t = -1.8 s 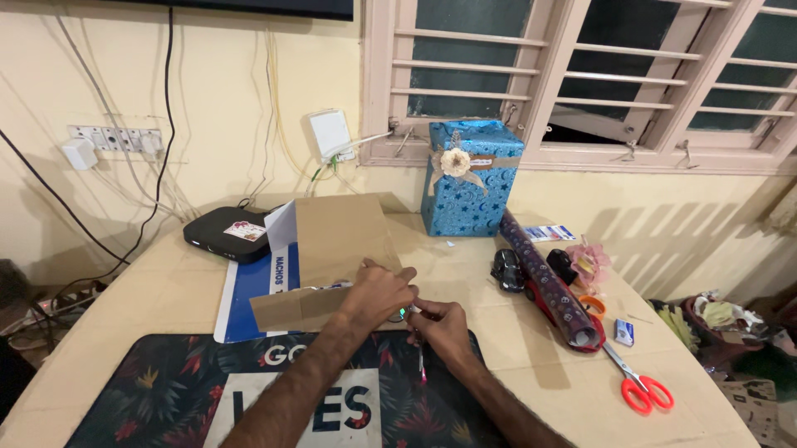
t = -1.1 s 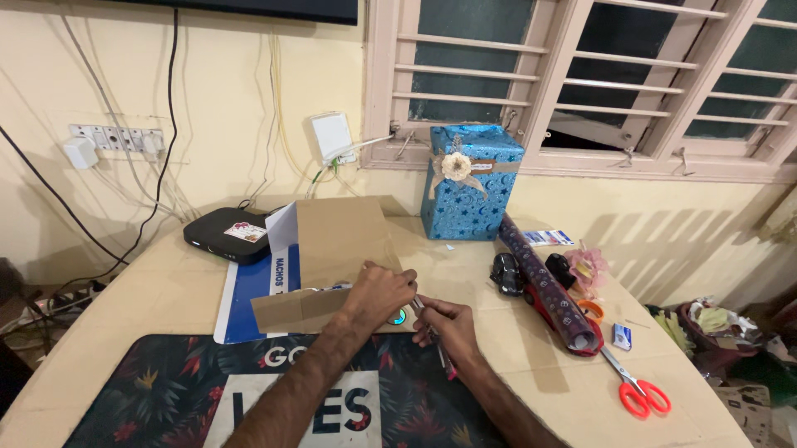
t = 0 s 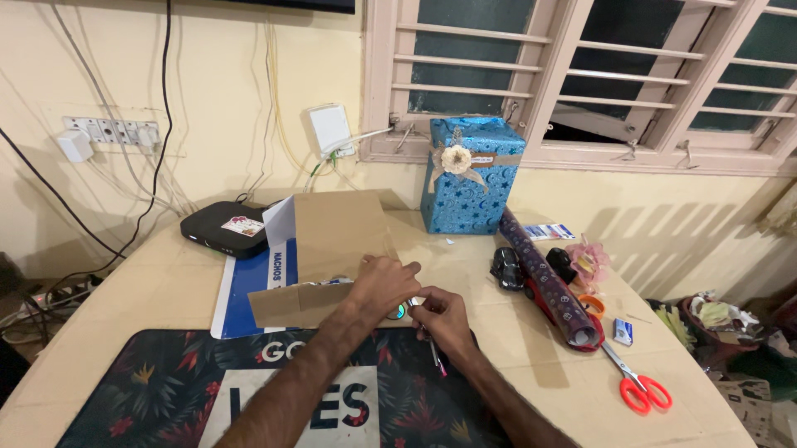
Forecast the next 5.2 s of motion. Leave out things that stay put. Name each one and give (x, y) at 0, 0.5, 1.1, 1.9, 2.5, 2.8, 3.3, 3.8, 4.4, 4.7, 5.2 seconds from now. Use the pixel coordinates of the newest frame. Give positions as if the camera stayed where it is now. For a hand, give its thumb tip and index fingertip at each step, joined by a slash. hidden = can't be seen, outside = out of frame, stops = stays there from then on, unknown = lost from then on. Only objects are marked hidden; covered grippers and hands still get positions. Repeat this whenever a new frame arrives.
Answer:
pink and silver stapler: (430, 336) (417, 338) (432, 331) (432, 318) (440, 298) (440, 298) (420, 326) (426, 326) (423, 307) (424, 334) (416, 332)
left hand: (400, 295)/(400, 289) (398, 298)/(402, 291) (404, 286)/(403, 284) (390, 281)/(402, 264) (393, 279)/(405, 271) (388, 286)/(399, 258) (385, 292)/(382, 264) (389, 294)/(389, 263) (398, 294)/(409, 273) (398, 285)/(400, 281) (393, 288)/(395, 288)
right hand: (412, 309)/(408, 299) (401, 308)/(400, 306) (410, 313)/(417, 293) (408, 297)/(406, 283) (446, 268)/(435, 268) (450, 268)/(433, 264) (406, 312)/(399, 299) (416, 311)/(409, 296) (420, 303)/(414, 292) (415, 308)/(413, 294) (413, 308)/(410, 296)

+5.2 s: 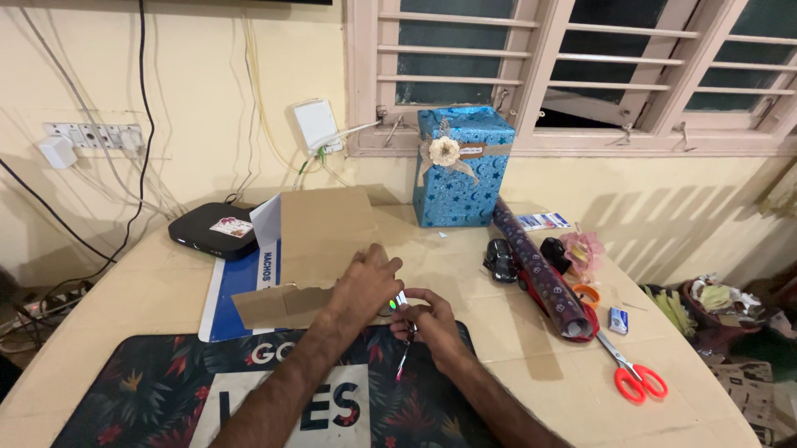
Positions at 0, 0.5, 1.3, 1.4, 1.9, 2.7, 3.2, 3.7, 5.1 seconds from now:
pink and silver stapler: (408, 331) (401, 337) (401, 336) (399, 335) (409, 332) (402, 343) (406, 309) (421, 330) (410, 343)
left hand: (384, 287)/(386, 287) (386, 287)/(388, 287) (388, 285)/(393, 280) (389, 286)/(393, 281) (391, 292)/(391, 286) (397, 293)/(400, 289) (396, 298)/(399, 298) (385, 292)/(387, 287) (395, 296)/(395, 287)
right hand: (404, 307)/(402, 295) (401, 310)/(400, 297) (398, 309)/(400, 295) (396, 308)/(398, 297) (405, 305)/(403, 292) (389, 297)/(397, 293) (389, 307)/(402, 297) (404, 307)/(408, 296) (384, 304)/(387, 298)

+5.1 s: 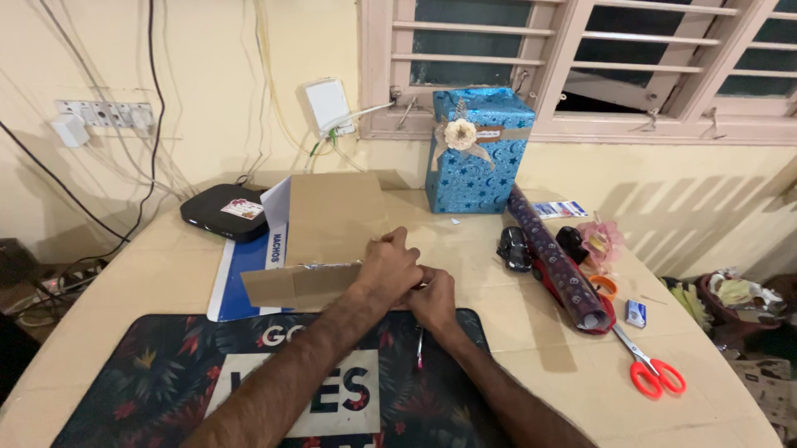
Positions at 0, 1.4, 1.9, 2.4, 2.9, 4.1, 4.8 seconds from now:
pink and silver stapler: (420, 329) (416, 318) (425, 299) (417, 303) (416, 312) (412, 325) (410, 325)
left hand: (406, 281)/(406, 272) (406, 260)/(404, 260) (398, 273)/(404, 256) (396, 271)/(409, 256) (397, 267)/(398, 259) (401, 280)/(400, 276) (408, 283)/(407, 283)
right hand: (395, 289)/(397, 283) (398, 276)/(399, 280) (402, 277)/(414, 268) (396, 276)/(406, 269) (396, 275)/(401, 276) (397, 291)/(407, 289) (388, 292)/(400, 284)

